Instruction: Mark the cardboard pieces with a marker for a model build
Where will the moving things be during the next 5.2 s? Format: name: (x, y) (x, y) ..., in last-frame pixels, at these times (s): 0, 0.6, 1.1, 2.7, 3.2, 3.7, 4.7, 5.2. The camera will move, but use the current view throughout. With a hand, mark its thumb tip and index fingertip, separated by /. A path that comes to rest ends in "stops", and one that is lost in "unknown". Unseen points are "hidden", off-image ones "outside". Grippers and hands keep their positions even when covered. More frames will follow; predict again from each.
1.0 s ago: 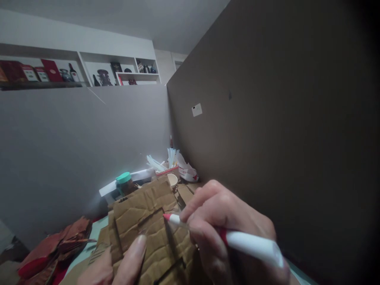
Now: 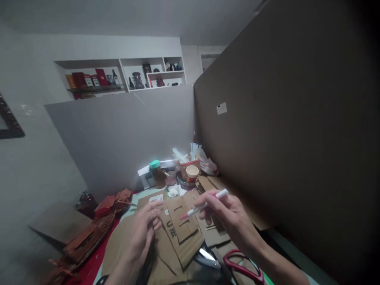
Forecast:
white marker with red tip: (205, 205) (190, 264) (197, 257) (208, 216) (204, 210) (200, 210) (194, 210) (216, 237)
black smartphone: (274, 249) (274, 249) (274, 249) (274, 249) (274, 249) (274, 249) (277, 257) (238, 232)
white marker cap: hidden (151, 230) (159, 231) hidden hidden hidden hidden hidden
left hand: (163, 206)/(163, 202) (151, 217)/(157, 204) (157, 212)/(160, 201) unknown
right hand: (206, 193)/(197, 207) (179, 271)/(173, 270) (193, 258)/(185, 262) (205, 203)/(202, 222) (209, 194)/(204, 209) (224, 208)/(222, 199) (291, 280)/(278, 233) unknown

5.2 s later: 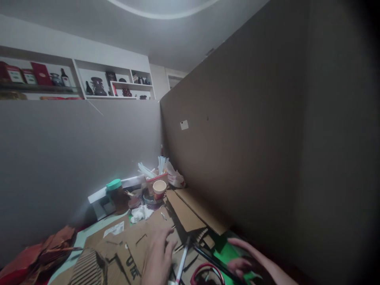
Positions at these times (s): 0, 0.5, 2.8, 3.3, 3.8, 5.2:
black smartphone: (205, 246) (168, 229) (172, 234) (171, 232) (172, 227) (235, 262)
left hand: (175, 237)/(175, 232) (155, 212)/(172, 211) (162, 218)/(182, 223) (163, 218)/(184, 227) unknown

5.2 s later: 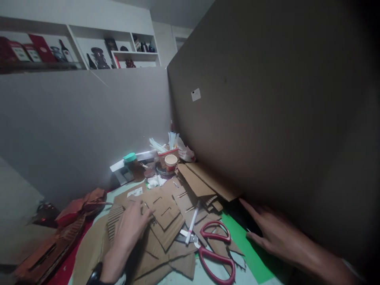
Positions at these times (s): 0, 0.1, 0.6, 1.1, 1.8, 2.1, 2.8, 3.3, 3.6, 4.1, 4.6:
small slotted cardboard piece: (163, 208) (163, 208) (162, 206) (167, 198) (184, 176) (185, 177) (188, 174) stops
cardboard sheet with black print and round sticker: (163, 224) (163, 224) (160, 225) (154, 217) (145, 203) (142, 203) (145, 202) (148, 202) (149, 204) (146, 204) (150, 206)
right hand: (250, 228)/(240, 200) (245, 225)/(235, 200) (172, 213)/(172, 204) (162, 218)/(161, 201) (187, 176)/(186, 168) (189, 177)/(189, 171) (174, 161)/(174, 154) (186, 153)/(186, 140) (182, 155)/(183, 142) (155, 197)/(151, 196) (164, 192)/(149, 201)

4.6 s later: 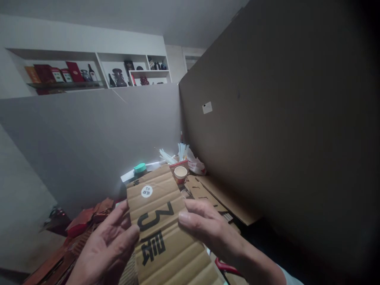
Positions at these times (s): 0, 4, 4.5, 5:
cardboard sheet with black print and round sticker: (164, 231) hidden hidden (139, 276)
right hand: (179, 216)/(163, 223) (259, 218)/(260, 223) (208, 208)/(208, 200) (200, 200)/(204, 203)

